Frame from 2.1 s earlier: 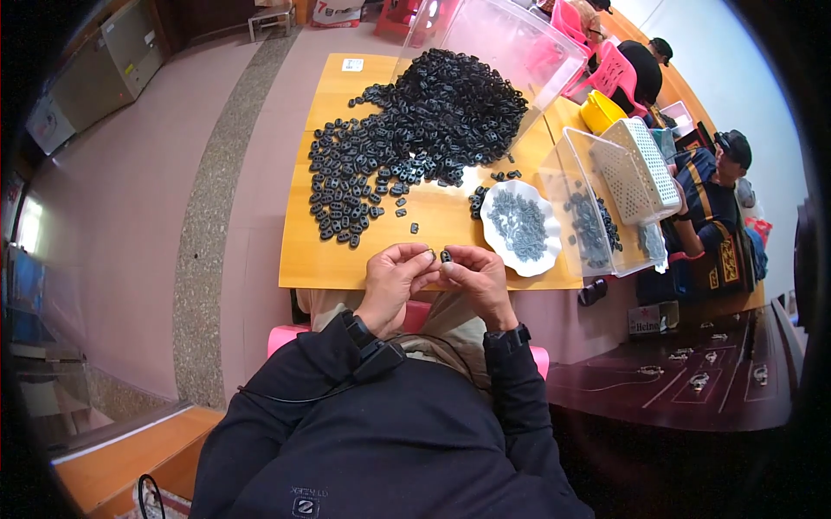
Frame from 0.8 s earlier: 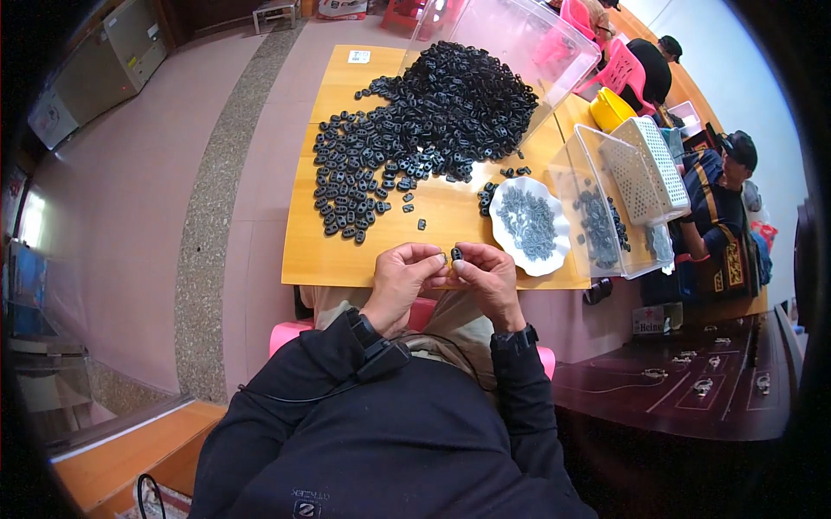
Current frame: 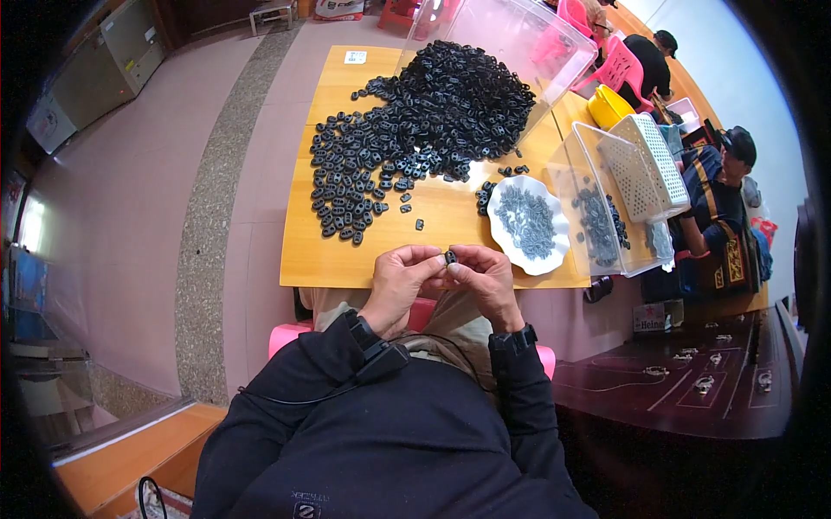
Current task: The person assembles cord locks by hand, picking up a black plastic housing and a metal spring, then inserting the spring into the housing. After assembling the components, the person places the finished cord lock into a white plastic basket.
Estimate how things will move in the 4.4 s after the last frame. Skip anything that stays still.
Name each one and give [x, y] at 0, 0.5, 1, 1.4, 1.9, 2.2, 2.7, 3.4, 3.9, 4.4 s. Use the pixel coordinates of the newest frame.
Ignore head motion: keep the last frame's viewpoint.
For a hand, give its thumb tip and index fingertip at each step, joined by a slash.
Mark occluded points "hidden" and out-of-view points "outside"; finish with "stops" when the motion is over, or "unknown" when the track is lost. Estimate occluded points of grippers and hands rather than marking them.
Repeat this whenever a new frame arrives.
black plastic cord lock housing: [451, 258] [453, 258] [455, 261] [455, 259] [456, 263] [458, 265] [459, 258] [450, 266] [452, 267] [628, 216]
left hand: [439, 257]/[440, 254] [442, 261]/[445, 256] [448, 266]/[450, 263] [449, 263]/[450, 260] [450, 268]/[451, 263] [452, 270]/[451, 266] [453, 263]/[454, 258] [444, 265]/[447, 266] [440, 262]/[442, 263] [441, 257]/[443, 260]
right hand: [454, 266]/[449, 251] [456, 267]/[453, 251] [459, 271]/[455, 254] [460, 267]/[455, 252] [465, 268]/[458, 257] [468, 268]/[460, 259] [469, 262]/[457, 254] [454, 275]/[456, 258] [450, 275]/[453, 259] [623, 217]/[633, 205]

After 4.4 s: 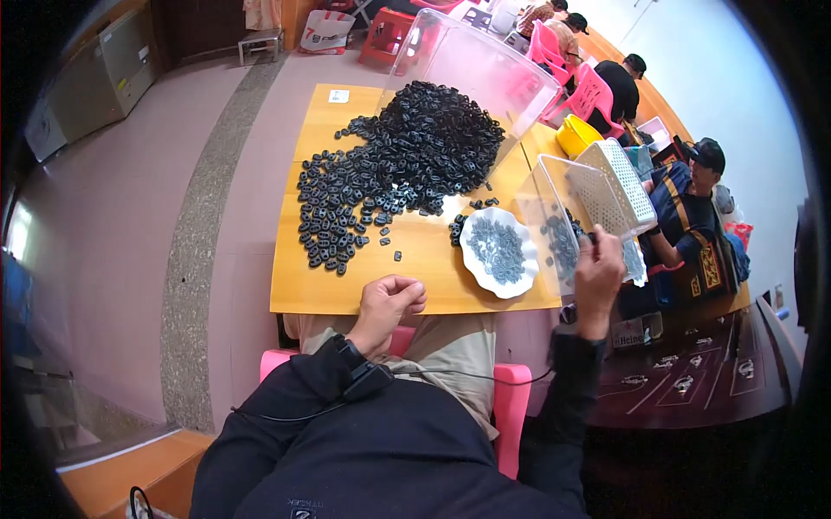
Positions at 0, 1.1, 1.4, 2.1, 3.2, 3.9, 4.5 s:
left hand: [420, 285]/[422, 287] [396, 269]/[391, 262] [396, 269]/[391, 262] [414, 279]/[416, 273] [414, 282]/[414, 276] [422, 288]/[422, 283] [420, 288]/[420, 284]
right hand: [587, 239]/[597, 227] [406, 268]/[410, 265] [408, 269]/[409, 265] [422, 279]/[419, 274] [490, 256]/[492, 254] [437, 291]/[438, 290] [432, 296]/[432, 289]

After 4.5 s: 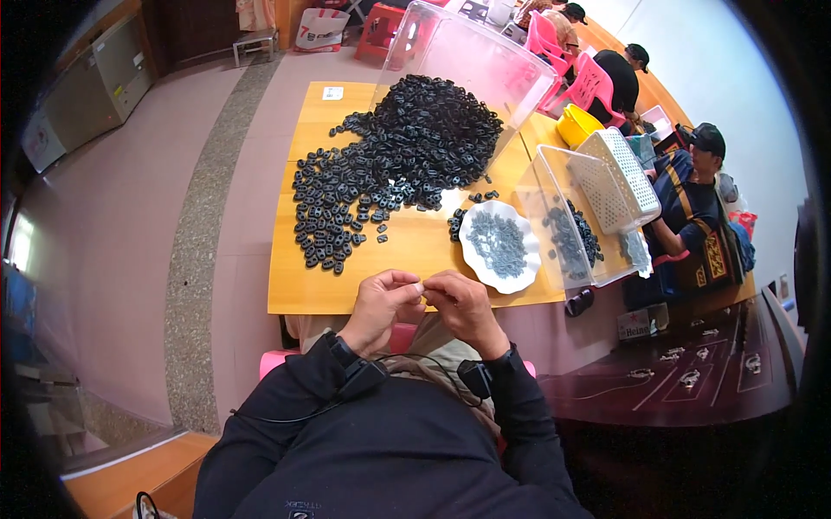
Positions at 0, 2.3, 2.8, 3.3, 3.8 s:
small metal spring: [423, 285] [424, 287] [423, 289] [422, 285] [410, 275]
left hand: [417, 285]/[418, 281] [414, 285]/[418, 282] [416, 288]/[419, 285] [416, 286]/[419, 283] [404, 275]/[406, 270]
right hand: [429, 293]/[430, 286] [431, 288]/[428, 288] [430, 289]/[428, 290] [429, 289]/[425, 288] [427, 268]/[421, 264]

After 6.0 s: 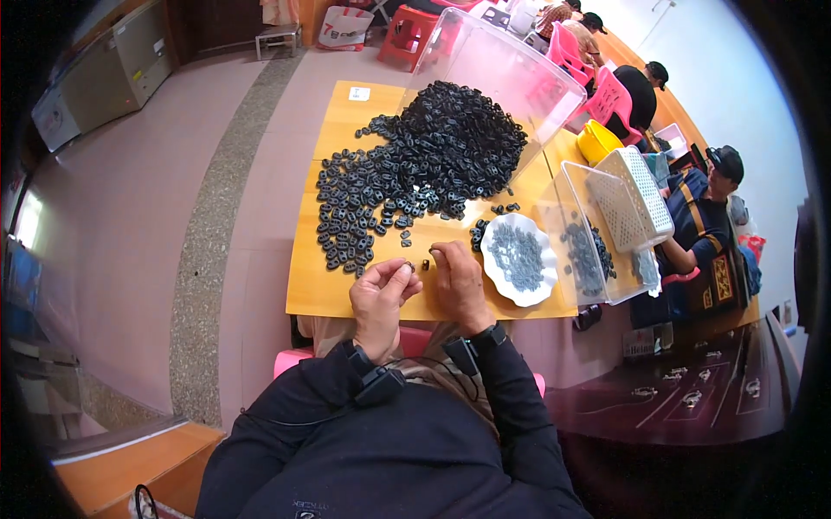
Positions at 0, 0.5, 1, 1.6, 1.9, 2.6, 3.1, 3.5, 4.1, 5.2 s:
black plastic cord lock housing: hidden [446, 268] [439, 283] [436, 283] [435, 283] [439, 283] [438, 284] [439, 283] [436, 286] [443, 290]
small metal spring: [410, 266] [415, 269] [423, 277] [422, 278] [423, 279] [427, 281] [428, 282] [428, 283] [431, 284] hidden
left hand: [405, 269]/[405, 262] [408, 270]/[407, 264] [415, 277]/[415, 271] [414, 279]/[415, 273] [414, 279]/[416, 273] [419, 281]/[420, 276] [421, 283]/[424, 278] [422, 283]/[425, 278] [425, 286]/[428, 281] [433, 292]/[435, 288]
right hand: [437, 256]/[438, 252] [452, 269]/[447, 262] [445, 286]/[440, 274] [434, 290]/[431, 275] [435, 292]/[432, 273] [438, 291]/[438, 274] [439, 292]/[438, 274] [440, 292]/[437, 274] [439, 295]/[435, 276] [450, 297]/[441, 282]

